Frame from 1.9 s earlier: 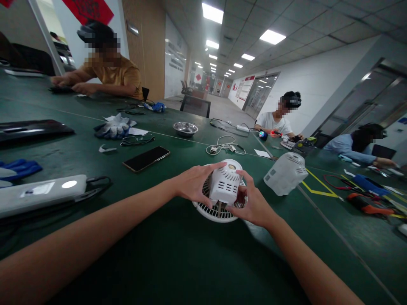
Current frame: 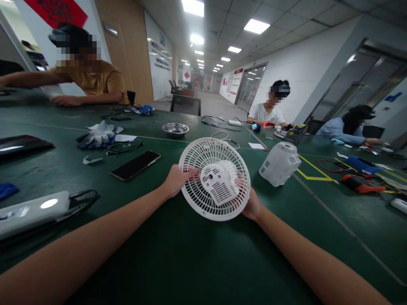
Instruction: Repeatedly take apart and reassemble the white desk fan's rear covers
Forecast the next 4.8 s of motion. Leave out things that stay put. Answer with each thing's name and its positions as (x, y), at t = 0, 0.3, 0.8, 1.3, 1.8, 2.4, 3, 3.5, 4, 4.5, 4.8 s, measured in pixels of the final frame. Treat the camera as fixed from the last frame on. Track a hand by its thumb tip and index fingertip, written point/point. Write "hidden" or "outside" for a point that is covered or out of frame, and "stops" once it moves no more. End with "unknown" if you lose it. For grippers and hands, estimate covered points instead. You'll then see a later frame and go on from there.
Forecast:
white vented rear motor cover: (227, 175) (254, 166) (255, 172) (255, 172) hidden hidden hidden hidden hidden hidden hidden
stack of nested white covers: (280, 164) (280, 164) (280, 164) (292, 152) (270, 157) (284, 160) (286, 161) (285, 160) (282, 166) stops
right hand: (234, 179)/(230, 170) (250, 177)/(259, 159) (281, 167)/(303, 155) (277, 163)/(297, 161) (263, 164)/(279, 161) (285, 161)/(302, 155) (288, 161)/(305, 154) (288, 161)/(307, 153) unknown

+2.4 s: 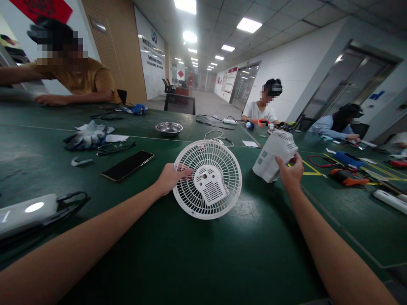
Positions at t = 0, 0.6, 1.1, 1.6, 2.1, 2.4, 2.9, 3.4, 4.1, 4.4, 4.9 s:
white round fan grille with motor: (207, 180) (208, 179) (209, 179) (209, 179) (209, 179) (210, 179) (209, 173) (206, 182) (201, 187) stops
left hand: (192, 170)/(191, 171) (193, 170)/(192, 171) (192, 170)/(191, 170) (192, 170)/(192, 170) (192, 170)/(191, 171) (192, 170)/(191, 170) (188, 163)/(188, 166) (177, 153)/(191, 166) (188, 166)/(191, 168) stops

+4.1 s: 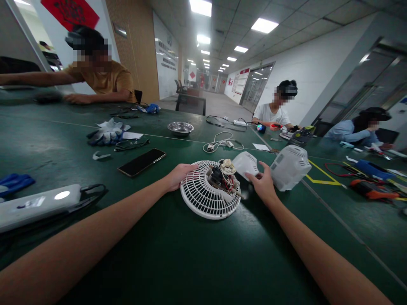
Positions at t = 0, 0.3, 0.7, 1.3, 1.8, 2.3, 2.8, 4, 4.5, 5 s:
right hand: (249, 173)/(255, 163) (259, 169)/(246, 171) stops

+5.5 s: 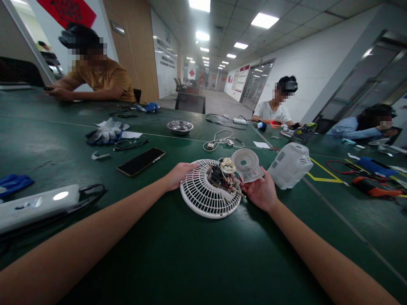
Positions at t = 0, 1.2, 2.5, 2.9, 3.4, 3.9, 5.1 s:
white round fan grille with motor: (211, 187) (211, 187) (211, 187) (211, 187) (212, 189) (212, 191) (209, 202)
white vented rear motor cover: (247, 165) (247, 165) (247, 166) (247, 166) (244, 162) (225, 172) (225, 178)
left hand: (198, 166)/(201, 168) (198, 166)/(201, 168) (198, 166)/(201, 168) (198, 166)/(201, 168) (204, 173)/(209, 163) (209, 178)/(215, 159) (215, 195)/(216, 174)
right hand: (258, 168)/(245, 169) (258, 167)/(246, 168) (257, 167)/(245, 169) (257, 167)/(245, 169) (250, 172)/(258, 158) (231, 188)/(240, 161) (225, 195)/(237, 161)

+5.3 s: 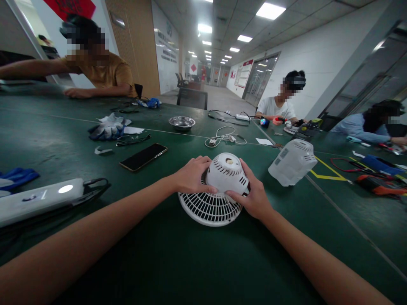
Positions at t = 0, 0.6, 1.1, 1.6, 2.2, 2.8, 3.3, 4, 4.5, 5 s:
white round fan grille with motor: (211, 197) (218, 188) (218, 188) (217, 188) (220, 184) (219, 181) (226, 170) (225, 171) stops
white vented rear motor cover: (227, 175) (226, 174) (225, 173) (225, 174) (232, 170) (235, 167) (239, 172) (262, 161) (261, 161) (260, 163)
left hand: (218, 192)/(219, 168) (219, 197)/(222, 150) (218, 196)/(223, 155) (216, 199)/(223, 157) (214, 177)/(219, 154) (197, 157)/(203, 154) (206, 164)/(208, 164) (207, 167)/(205, 167) (208, 166)/(205, 168) (203, 161)/(203, 161)
right hand: (227, 191)/(239, 158) (231, 196)/(238, 160) (232, 197)/(234, 163) (232, 199)/(233, 164) (238, 183)/(245, 156) (231, 184)/(251, 153) (246, 171)/(236, 171) (258, 169)/(267, 157) (254, 172)/(266, 159) (289, 163)/(315, 158)

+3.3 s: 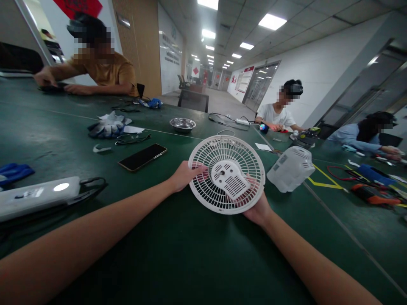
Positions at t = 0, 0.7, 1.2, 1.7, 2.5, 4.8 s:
white round fan grille with motor: (226, 174) (224, 175) (224, 175) (222, 174) (215, 172) (215, 171)
stack of nested white covers: (291, 169) (291, 169) (291, 169) (292, 169) (272, 155) (291, 168)
white vented rear motor cover: (238, 176) (262, 166) (260, 166) (259, 169) hidden hidden
left hand: (207, 167)/(208, 167) (207, 170)/(205, 170) (208, 170)/(205, 171) (203, 164)/(203, 164) (193, 156)/(196, 158) (190, 155)/(193, 158)
right hand: (246, 176)/(236, 175) (257, 174)/(266, 162) (253, 177)/(265, 164) (287, 170)/(313, 166) (261, 164)/(280, 158) (246, 173)/(256, 167)

